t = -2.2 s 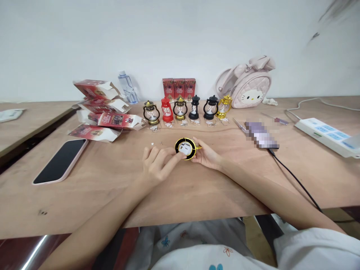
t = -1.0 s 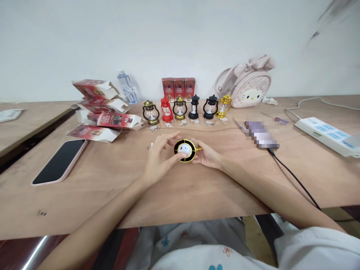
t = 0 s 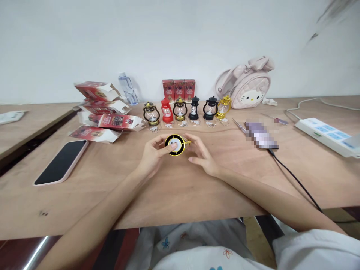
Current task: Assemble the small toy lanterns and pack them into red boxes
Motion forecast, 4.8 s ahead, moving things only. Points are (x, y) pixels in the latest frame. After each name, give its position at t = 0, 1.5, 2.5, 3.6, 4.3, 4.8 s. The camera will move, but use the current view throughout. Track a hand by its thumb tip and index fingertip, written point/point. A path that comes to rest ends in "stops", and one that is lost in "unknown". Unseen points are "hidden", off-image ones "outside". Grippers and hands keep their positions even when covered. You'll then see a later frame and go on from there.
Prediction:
gold toy lantern: (176, 145) (188, 152) (191, 148) (189, 150) stops
small white plastic tab: (152, 145) (152, 145) (152, 145) hidden (184, 154) hidden
left hand: (180, 146)/(175, 140) (186, 164)/(182, 153) (152, 137)/(152, 138) (153, 146)/(154, 145) (180, 159)/(185, 157) (180, 157)/(185, 156)

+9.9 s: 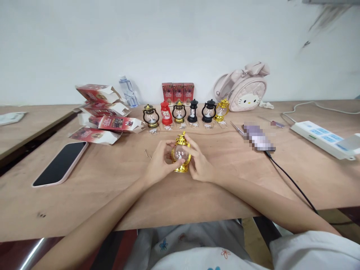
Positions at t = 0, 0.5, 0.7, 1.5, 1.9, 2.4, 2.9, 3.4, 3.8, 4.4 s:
gold toy lantern: (181, 154) (182, 147) (189, 141) (188, 139) (188, 139) (188, 140) (179, 148) (181, 149) stops
thin gold wire handle: hidden hidden hidden (157, 152) (161, 150) (166, 146) (158, 147) stops
left hand: (183, 160)/(177, 145) (181, 156)/(177, 141) (168, 147)/(170, 142) (154, 157)/(153, 159) (156, 159)/(154, 160) (166, 146)/(165, 147) (161, 135)/(161, 140) (161, 136)/(158, 139) (163, 137)/(159, 140) (159, 142)/(159, 142)
right hand: (188, 164)/(181, 148) (180, 163)/(183, 142) (185, 151)/(187, 142) (188, 147)/(187, 142) (188, 147)/(187, 142) (188, 148)/(188, 142) (186, 150)/(182, 145) (188, 147)/(183, 145) stops

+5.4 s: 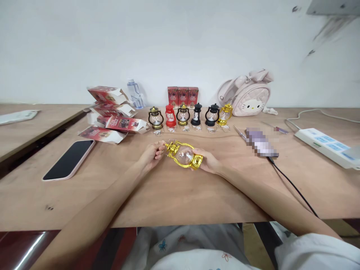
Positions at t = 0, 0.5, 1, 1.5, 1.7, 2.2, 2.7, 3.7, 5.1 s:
gold toy lantern: (184, 155) (182, 151) (184, 147) (193, 145) (196, 143) (196, 143) (198, 140) stops
red cardboard lantern box: (126, 124) (126, 124) (126, 124) (126, 124) (126, 124) (121, 127) (126, 125) (175, 138) (176, 144)
thin gold wire handle: (165, 146) (164, 138) hidden hidden hidden hidden hidden hidden hidden
left hand: (165, 144)/(164, 144) (156, 133)/(161, 134) (177, 161)/(186, 157) (163, 147)/(168, 141) (151, 141)/(151, 132) (144, 137)/(146, 136) (148, 132)/(144, 133) (171, 151)/(171, 157) (175, 162)/(183, 152)
right hand: (191, 151)/(182, 154) (186, 157)/(183, 147) (187, 158)/(190, 140) (187, 154)/(192, 143) (190, 151)/(196, 141) (200, 150)/(208, 134) (191, 174)/(185, 170) (183, 167)/(182, 161) (194, 161)/(183, 165)

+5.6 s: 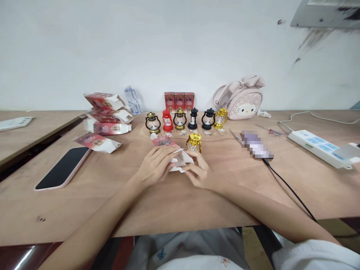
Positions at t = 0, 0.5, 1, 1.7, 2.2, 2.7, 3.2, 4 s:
red cardboard lantern box: (170, 150) (171, 151) (171, 150) (169, 152) (167, 152) (167, 153) (164, 157) (164, 157)
left hand: (175, 163)/(181, 153) (174, 162)/(184, 154) (178, 167)/(181, 162) (180, 167)/(183, 168) (179, 168)/(182, 169) (181, 169)/(179, 170) (182, 172)/(180, 171) (182, 173)/(183, 171)
right hand: (186, 171)/(181, 171) (186, 171)/(185, 174) (187, 167)/(183, 168) (188, 169)/(188, 159) (186, 168)/(182, 163) (185, 168)/(184, 164) (185, 166)/(185, 162) (183, 164)/(185, 162)

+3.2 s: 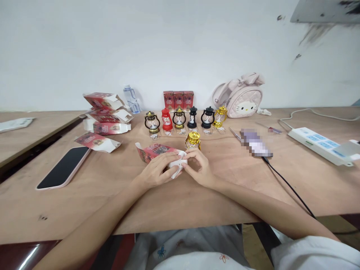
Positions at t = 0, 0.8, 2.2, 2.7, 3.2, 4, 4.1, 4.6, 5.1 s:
gold toy lantern: (193, 143) (193, 143) (193, 143) (193, 143) (193, 143) (168, 131) (170, 127) (169, 132) (174, 144)
red cardboard lantern box: (163, 155) (162, 156) (166, 159) (169, 148) (171, 148) (170, 153) (171, 151) (171, 154) (174, 157)
left hand: (181, 171)/(178, 170) (180, 171)/(181, 169) (183, 180)/(178, 179) (179, 171)/(156, 135) (177, 164)/(160, 134) (180, 163)/(162, 138) (180, 164)/(160, 138) (180, 163)/(163, 142) (182, 170)/(164, 141)
right hand: (184, 164)/(184, 161) (182, 163)/(184, 160) (184, 168)/(180, 156) (181, 177)/(175, 178) (191, 150)/(200, 133) (181, 121)/(180, 103) (182, 120)/(180, 103) (172, 141)/(172, 110) (176, 151)/(178, 138)

